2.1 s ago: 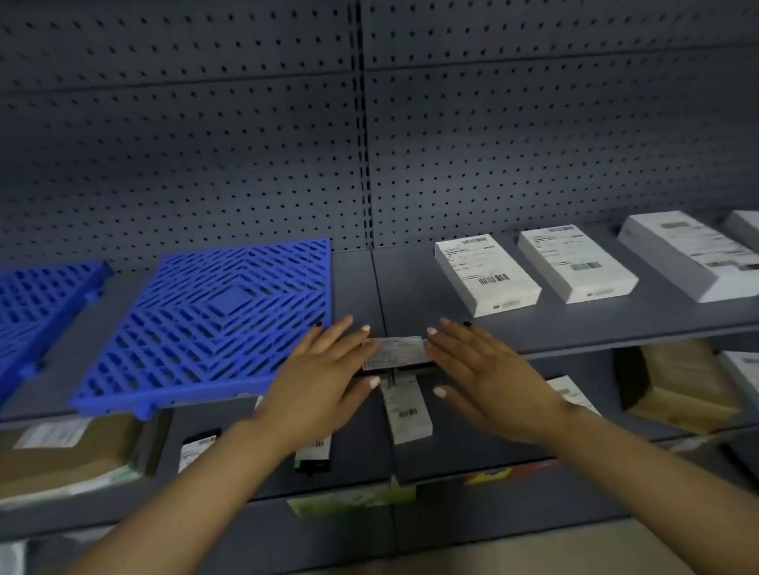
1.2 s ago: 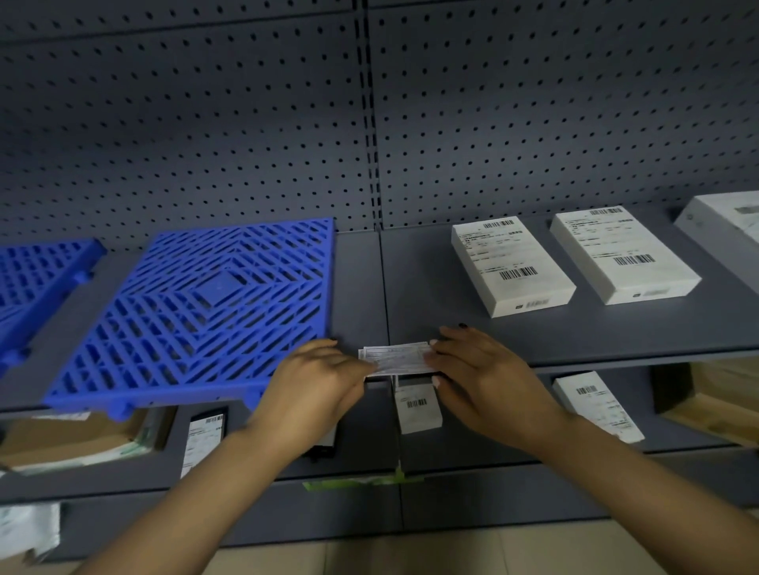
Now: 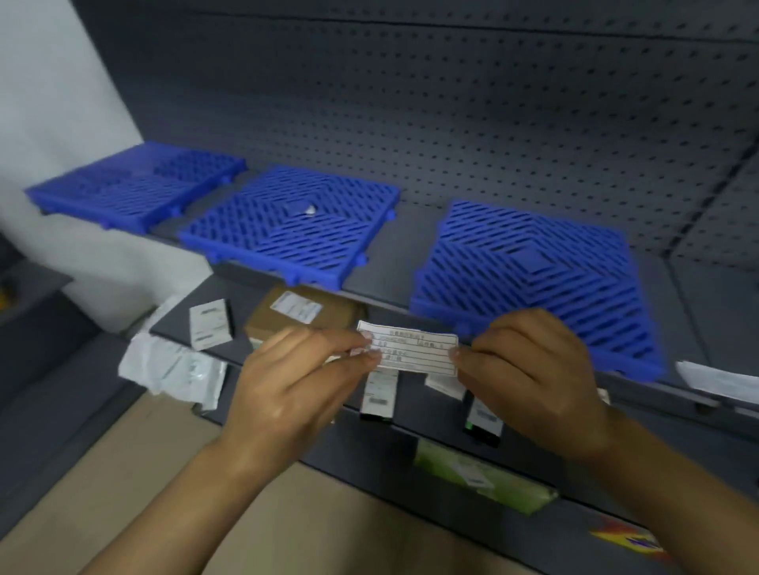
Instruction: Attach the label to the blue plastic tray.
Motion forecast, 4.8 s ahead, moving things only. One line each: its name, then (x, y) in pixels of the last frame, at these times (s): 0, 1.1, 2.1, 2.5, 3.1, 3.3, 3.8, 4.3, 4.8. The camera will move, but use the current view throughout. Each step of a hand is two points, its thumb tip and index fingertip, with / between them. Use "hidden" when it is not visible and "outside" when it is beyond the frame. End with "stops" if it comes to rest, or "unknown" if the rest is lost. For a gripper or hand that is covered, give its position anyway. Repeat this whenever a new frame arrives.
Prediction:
white paper label: (409, 350) (51, 229) (90, 201) stops
left hand: (363, 360)/(375, 346) (13, 245)/(20, 228) (66, 202)/(82, 201) (67, 198)/(83, 197) (62, 186)/(83, 171) (89, 191)/(123, 177) (225, 287)/(268, 254) (466, 435)/(525, 390) (709, 417)/(736, 390)
right hand: (456, 346)/(462, 343) (80, 229)/(94, 236) (95, 207)/(105, 205) (95, 206)/(110, 203) (97, 200)/(121, 198) (117, 209)/(144, 207) (256, 340)/(281, 329) (513, 498)/(548, 474) outside

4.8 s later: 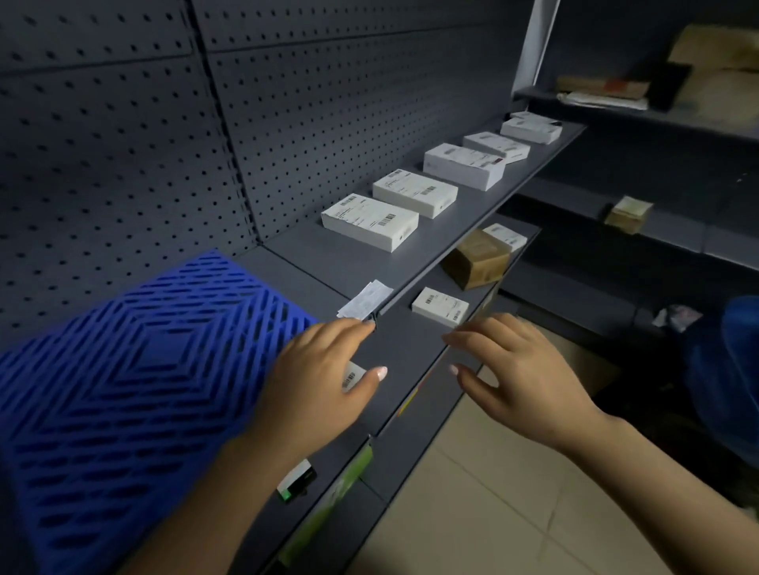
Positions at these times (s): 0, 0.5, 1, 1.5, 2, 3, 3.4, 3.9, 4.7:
white paper label: (365, 300) (365, 300) (367, 302) (368, 300) (367, 265) outside outside outside hidden
left hand: (382, 366)/(372, 326) (372, 304)/(360, 300) (375, 315)/(363, 320) (363, 311)/(360, 310) (350, 278)/(350, 274) outside unknown
right hand: (455, 365)/(447, 337) (408, 296)/(396, 285) (389, 294)/(384, 296) (388, 291)/(384, 290) (389, 253)/(389, 254) outside outside outside outside

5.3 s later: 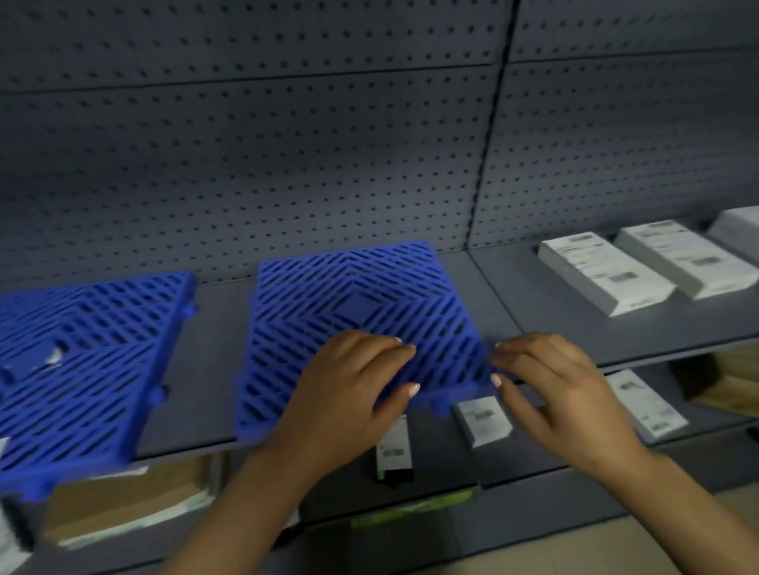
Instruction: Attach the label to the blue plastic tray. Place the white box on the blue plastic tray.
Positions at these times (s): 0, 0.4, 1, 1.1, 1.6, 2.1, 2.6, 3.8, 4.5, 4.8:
white paper label: hidden (554, 357) (558, 359) (560, 359) (484, 383) (383, 386) (371, 390) stops
left hand: (414, 382)/(409, 349) (540, 398)/(537, 369) (530, 400)/(542, 378) (530, 400)/(544, 381) (454, 401)/(460, 387) (350, 420)/(361, 394) (343, 414)/(349, 398) (585, 381)/(573, 344) (731, 314)/(689, 258) (694, 290)/(642, 245)
right hand: (499, 372)/(494, 358) (585, 393)/(571, 364) (596, 402)/(578, 369) (600, 401)/(581, 367) (526, 382)/(514, 375) (424, 403)/(411, 391) (408, 400)/(398, 388) (674, 401)/(661, 367) outside (747, 288)/(725, 247)

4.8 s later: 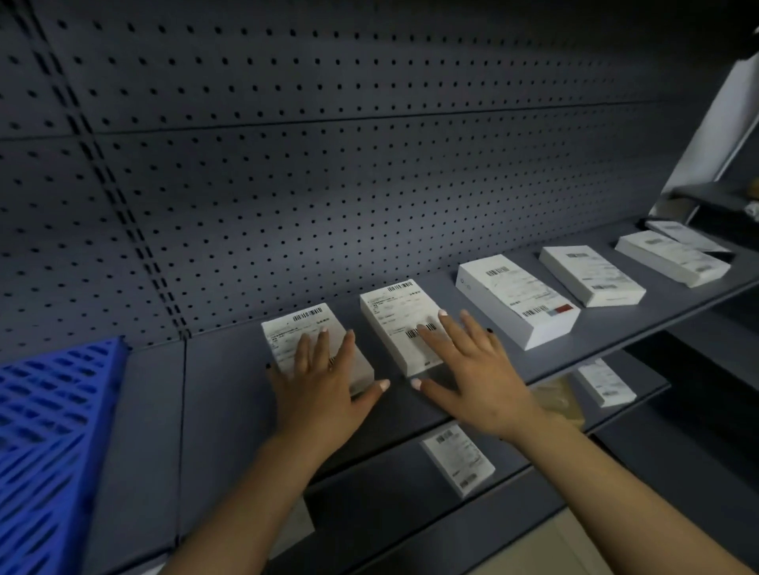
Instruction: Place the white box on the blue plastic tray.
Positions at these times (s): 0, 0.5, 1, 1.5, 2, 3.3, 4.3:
flat white box with barcodes: (313, 346) (317, 345) (289, 355) outside outside hidden hidden
flat white box with barcodes: (407, 325) (408, 319) (394, 315) (185, 370) outside outside outside
thick white box with red mark: (516, 300) (516, 300) (516, 300) (516, 300) (516, 300) (516, 300) (491, 289)
left hand: (386, 379)/(348, 326) (382, 367)/(342, 327) (363, 382)/(319, 342) (76, 500)/(42, 424) outside (518, 536)/(485, 393) (583, 313)/(543, 277)
right hand: (417, 380)/(420, 323) (395, 365)/(396, 313) (394, 365)/(386, 317) (172, 456)/(168, 368) outside outside/(613, 454) (686, 342)/(670, 309)

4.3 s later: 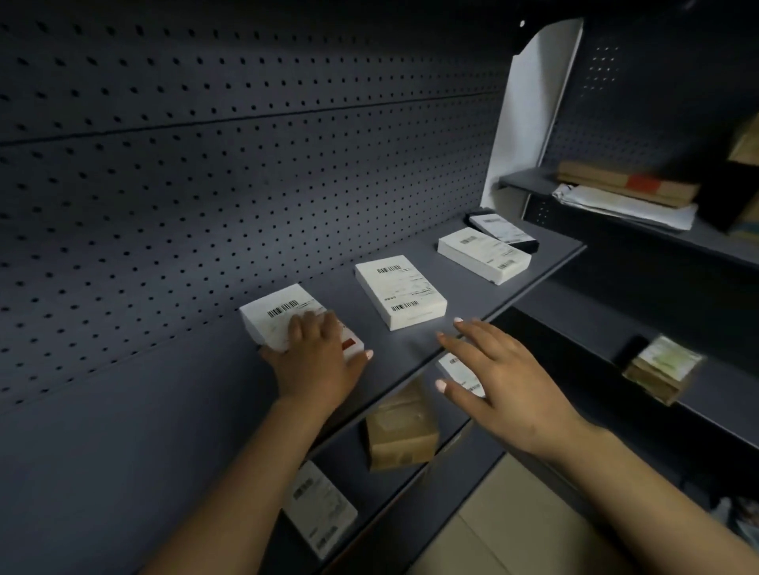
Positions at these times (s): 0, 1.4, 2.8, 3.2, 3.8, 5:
thick white box with red mark: (299, 325) (428, 260) hidden hidden hidden hidden
slim white box with barcodes: (483, 255) (461, 264) outside outside outside hidden
left hand: (370, 348)/(330, 310) (475, 287)/(438, 262) unknown
right hand: (442, 381)/(439, 335) (506, 269)/(484, 249) outside unknown

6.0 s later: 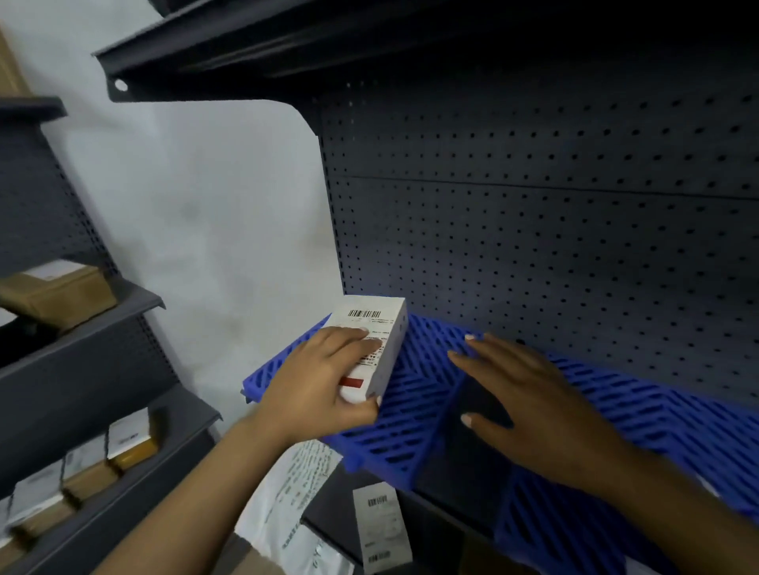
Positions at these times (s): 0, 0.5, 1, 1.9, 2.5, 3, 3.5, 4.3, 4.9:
thick white box with red mark: (365, 345) (341, 330) (314, 322) hidden hidden hidden hidden hidden hidden
left hand: (376, 400)/(375, 345) (349, 377)/(366, 338) (366, 373)/(387, 328) unknown
right hand: (457, 411)/(453, 341) (402, 402)/(416, 341) (415, 429)/(448, 378) unknown

